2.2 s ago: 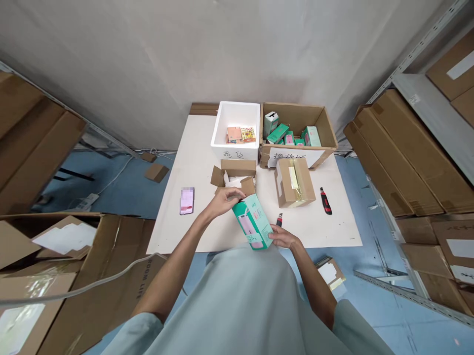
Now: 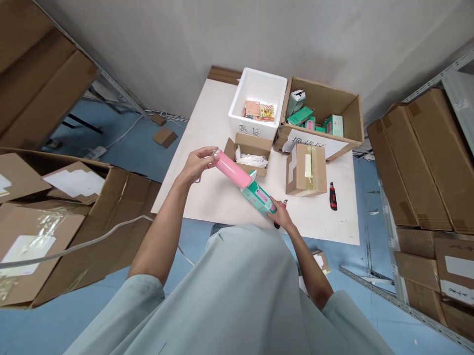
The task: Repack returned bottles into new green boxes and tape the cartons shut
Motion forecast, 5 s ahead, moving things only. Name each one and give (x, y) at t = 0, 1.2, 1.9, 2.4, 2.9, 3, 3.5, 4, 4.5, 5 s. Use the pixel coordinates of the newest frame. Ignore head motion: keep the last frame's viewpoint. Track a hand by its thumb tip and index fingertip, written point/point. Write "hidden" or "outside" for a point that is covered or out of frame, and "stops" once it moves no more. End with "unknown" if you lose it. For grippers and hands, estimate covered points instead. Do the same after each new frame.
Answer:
green product box: (258, 196) (254, 196) (254, 196) (254, 196) (254, 196) (254, 196) (254, 196) (254, 196) (250, 192) (248, 201)
pink bottle: (233, 171) (257, 188) (261, 186) (270, 187) (272, 190) (272, 191) (267, 188) (264, 195) (222, 192) (215, 195)
left hand: (221, 158)/(218, 151) (247, 159)/(251, 162) (258, 167)/(253, 162) (254, 162)/(254, 165) (259, 175)/(264, 164) (259, 175)/(263, 164) (260, 168)/(260, 164) (253, 177)/(254, 171) (209, 181)/(206, 176) (198, 184)/(196, 182)
right hand: (267, 213)/(268, 197) (267, 204)/(257, 201) (258, 207)/(272, 188) (282, 198)/(268, 202) (281, 201)/(264, 203) (279, 201)/(262, 204) (263, 210)/(275, 194) (277, 202)/(258, 211) (255, 205)/(263, 189) (259, 215)/(261, 200)

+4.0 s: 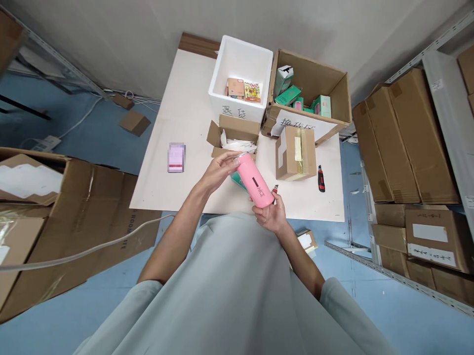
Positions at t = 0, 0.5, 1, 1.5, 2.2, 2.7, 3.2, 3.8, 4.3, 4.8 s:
green product box: (238, 179) (239, 179) (238, 188) (253, 194) (244, 194) (244, 190) (243, 193) (247, 188) (247, 189) (250, 191)
pink bottle: (254, 180) (208, 180) (201, 184) (228, 180) (240, 175) (236, 172) (231, 179) (236, 181) (239, 181) (243, 183)
left hand: (242, 162)/(242, 155) (192, 169)/(188, 164) (179, 173)/(177, 171) (217, 167)/(211, 163) (234, 166)/(226, 157) (232, 166)/(224, 155) (228, 173)/(218, 164) (231, 177)/(222, 168) (240, 179)/(233, 170) (247, 185)/(244, 179)
right hand: (269, 187)/(249, 197) (245, 192)/(253, 175) (250, 202)/(251, 187) (248, 204)/(256, 179) (257, 187)/(252, 183) (248, 196)/(247, 193) (252, 190)/(249, 190) (255, 184)/(252, 183) (255, 181)/(252, 179) (256, 181)/(254, 176)

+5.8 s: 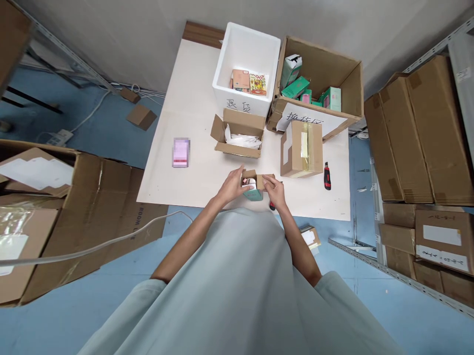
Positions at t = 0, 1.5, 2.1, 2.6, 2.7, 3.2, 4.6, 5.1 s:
green product box: (253, 186) (260, 194) (261, 192) (262, 192) (260, 191) (262, 175) (325, 86) (313, 99)
left hand: (252, 187)/(248, 168) (260, 199)/(261, 190) (260, 199)/(261, 182) (260, 200)/(263, 187) (259, 200)/(262, 189) (257, 154)/(251, 153) (321, 95)/(318, 92) (207, 117)/(191, 112)
right hand: (263, 179)/(261, 173) (259, 191)/(260, 187) (260, 195)/(263, 190) (260, 192)/(259, 189) (258, 193)/(258, 189) (262, 191)/(270, 177) (349, 87)/(344, 95) (258, 141)/(265, 144)

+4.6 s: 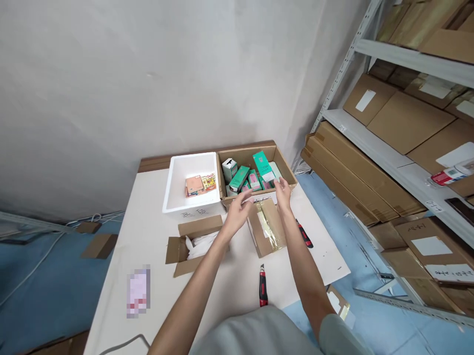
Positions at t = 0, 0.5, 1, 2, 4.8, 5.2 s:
green product box: (264, 167) (259, 176) stops
open carton with white packing paper: (199, 246) (199, 246) (198, 284) outside hidden hidden
taped carton with white labels: (267, 227) (267, 227) (267, 227) (267, 227) (223, 288) (228, 291)
left hand: (253, 198)/(253, 190) (163, 251)/(147, 250) (178, 285)/(183, 277) (322, 348)/(314, 321) (198, 331)/(190, 301) (208, 332)/(202, 310)
right hand: (275, 176)/(277, 175) (223, 244)/(234, 235) (214, 282)/(225, 273) outside (245, 308)/(254, 276) (249, 315)/(254, 284)

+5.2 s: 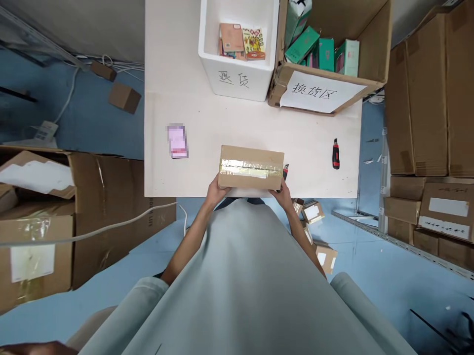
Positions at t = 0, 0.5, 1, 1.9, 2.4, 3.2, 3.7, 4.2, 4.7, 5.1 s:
taped carton with white labels: (251, 169) (254, 169) (253, 166) (255, 163) (254, 164) (256, 163) (275, 165) (267, 162) (235, 156) (244, 159)
left hand: (234, 186)/(228, 172) (228, 170)/(227, 164) (227, 187)/(228, 178) (224, 164)/(225, 161) (232, 183)/(230, 164) (236, 167)/(228, 158) (274, 190)/(274, 173) (250, 173)/(242, 157) (200, 158)/(196, 157) (215, 162)/(213, 164)

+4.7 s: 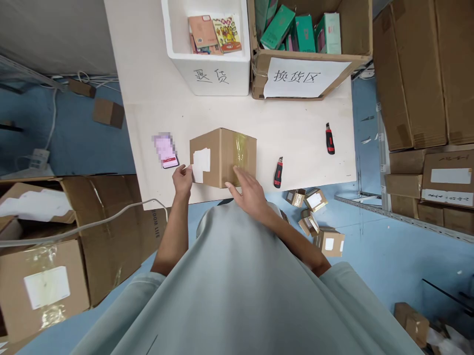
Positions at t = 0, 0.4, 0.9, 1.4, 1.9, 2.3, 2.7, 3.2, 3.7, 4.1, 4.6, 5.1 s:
taped carton with white labels: (223, 158) (234, 159) (247, 173) (245, 157) (236, 166) (236, 171) (236, 170) (225, 165) stops
red and black utility knife: (278, 173) (278, 173) (278, 173) (278, 173) (278, 173) (266, 176) (255, 176) (226, 160) (68, 209) (76, 206) (53, 212) (215, 175)
left hand: (191, 163)/(187, 163) (207, 166)/(206, 168) (222, 190)/(220, 181) (217, 169)/(218, 170) (206, 166)/(206, 165) (206, 177)/(204, 171) (210, 178)/(209, 169) (201, 175)/(199, 167) stops
right hand: (227, 184)/(230, 165) (255, 173)/(261, 163) (270, 188)/(269, 182) (272, 170)/(269, 168) (270, 160)/(267, 162) (275, 175)/(282, 172) (275, 172)/(276, 173) (267, 156)/(268, 155) (213, 176)/(210, 167) (218, 174)/(208, 168) (210, 173)/(207, 170) (270, 162)/(262, 160)

